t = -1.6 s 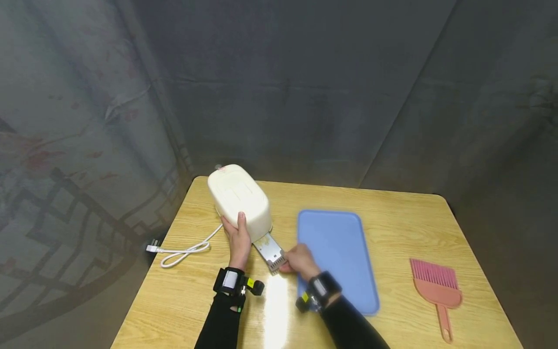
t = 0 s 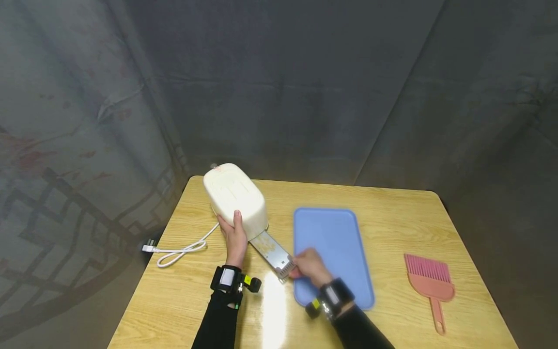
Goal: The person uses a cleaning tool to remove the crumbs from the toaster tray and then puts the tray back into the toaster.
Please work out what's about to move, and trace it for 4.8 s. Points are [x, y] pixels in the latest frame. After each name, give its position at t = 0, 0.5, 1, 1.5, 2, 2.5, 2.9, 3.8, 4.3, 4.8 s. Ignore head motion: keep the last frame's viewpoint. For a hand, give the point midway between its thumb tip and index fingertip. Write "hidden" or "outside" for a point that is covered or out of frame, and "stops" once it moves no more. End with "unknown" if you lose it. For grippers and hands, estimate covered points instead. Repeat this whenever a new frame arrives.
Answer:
metal crumb tray: [271, 254] [275, 255] [280, 255] [286, 252] [296, 240] [308, 234] stops
right hand: [295, 266] [299, 270] [305, 271] [309, 270] [316, 264] [323, 262] [325, 265] [321, 260] [318, 261] [316, 263]

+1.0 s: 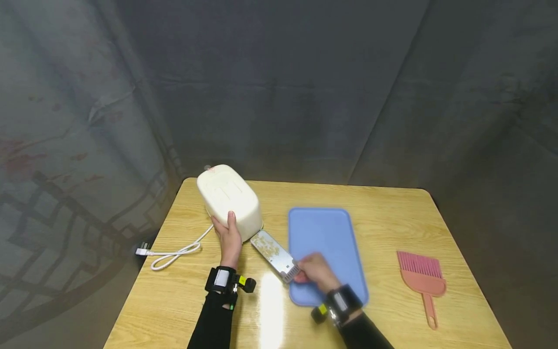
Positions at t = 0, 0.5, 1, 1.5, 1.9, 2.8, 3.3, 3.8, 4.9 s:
metal crumb tray: [275, 255] [281, 252] [290, 240] [302, 234] [308, 235] [306, 232] [303, 231] [306, 233] [312, 241]
right hand: [299, 270] [304, 269] [310, 263] [317, 261] [319, 264] [315, 259] [312, 260] [310, 263] [296, 272]

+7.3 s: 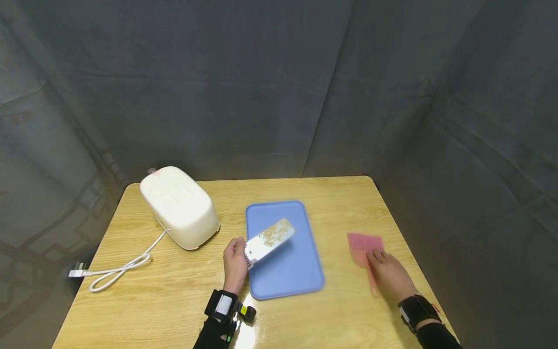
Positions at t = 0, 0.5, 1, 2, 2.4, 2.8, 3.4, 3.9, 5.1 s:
metal crumb tray: [269, 241] [269, 241] [270, 241] [271, 243] [256, 253] [247, 261] [246, 262] [250, 259] [259, 254]
pink hand brush: [364, 253] [365, 255] [366, 254] [319, 210] [275, 229] [263, 240] [263, 244] [266, 242] [284, 234]
right hand: [377, 265] [376, 266] [376, 265] [328, 213] [286, 225] [273, 235] [273, 236] [279, 234] [296, 226]

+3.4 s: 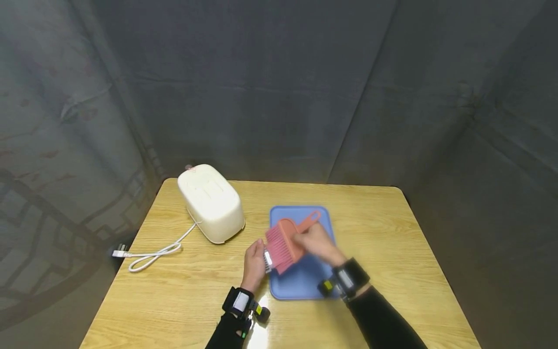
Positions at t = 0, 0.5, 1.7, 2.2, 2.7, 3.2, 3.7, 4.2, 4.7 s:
metal crumb tray: [268, 261] [272, 258] [281, 254] [282, 254] [282, 254] [282, 254] [281, 253] [279, 255] [267, 261]
pink hand brush: [289, 242] [292, 241] [309, 236] [314, 235] [317, 234] [318, 235] [323, 234] [310, 228] [287, 242]
left hand: [268, 246] [266, 247] [262, 250] [260, 251] [259, 251] [258, 253] [256, 252] [258, 252] [261, 252]
right hand: [296, 238] [302, 237] [319, 231] [326, 230] [328, 230] [330, 230] [335, 227] [321, 223] [297, 239]

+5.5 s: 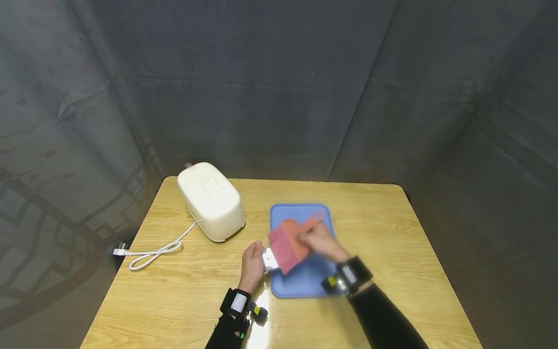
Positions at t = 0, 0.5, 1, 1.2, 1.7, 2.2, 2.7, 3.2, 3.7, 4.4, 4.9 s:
metal crumb tray: [270, 259] [275, 257] [279, 256] [281, 255] [283, 254] [283, 254] [284, 253] [282, 254] [269, 260] [274, 258] [283, 255]
pink hand brush: [292, 243] [300, 242] [308, 240] [311, 238] [317, 237] [320, 236] [324, 234] [314, 232] [292, 243] [298, 243] [313, 239]
right hand: [301, 238] [310, 234] [319, 233] [323, 235] [331, 233] [333, 232] [336, 229] [326, 229] [301, 238] [307, 238] [327, 234]

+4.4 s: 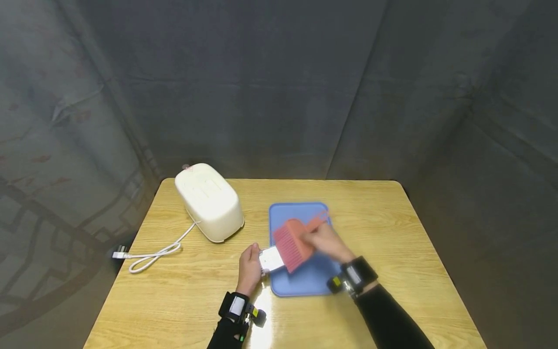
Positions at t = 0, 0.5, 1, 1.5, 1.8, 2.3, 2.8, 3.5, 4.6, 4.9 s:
metal crumb tray: [273, 258] [282, 254] [284, 253] [285, 254] [284, 253] [284, 254] [282, 255] stops
pink hand brush: [296, 241] [312, 237] [320, 236] [323, 236] [325, 234] [319, 229] [299, 229] [289, 245] [292, 244] [294, 245]
right hand: [306, 237] [326, 232] [332, 229] [334, 230] [337, 229] [333, 224] [307, 229] [297, 249] [299, 246] [305, 246]

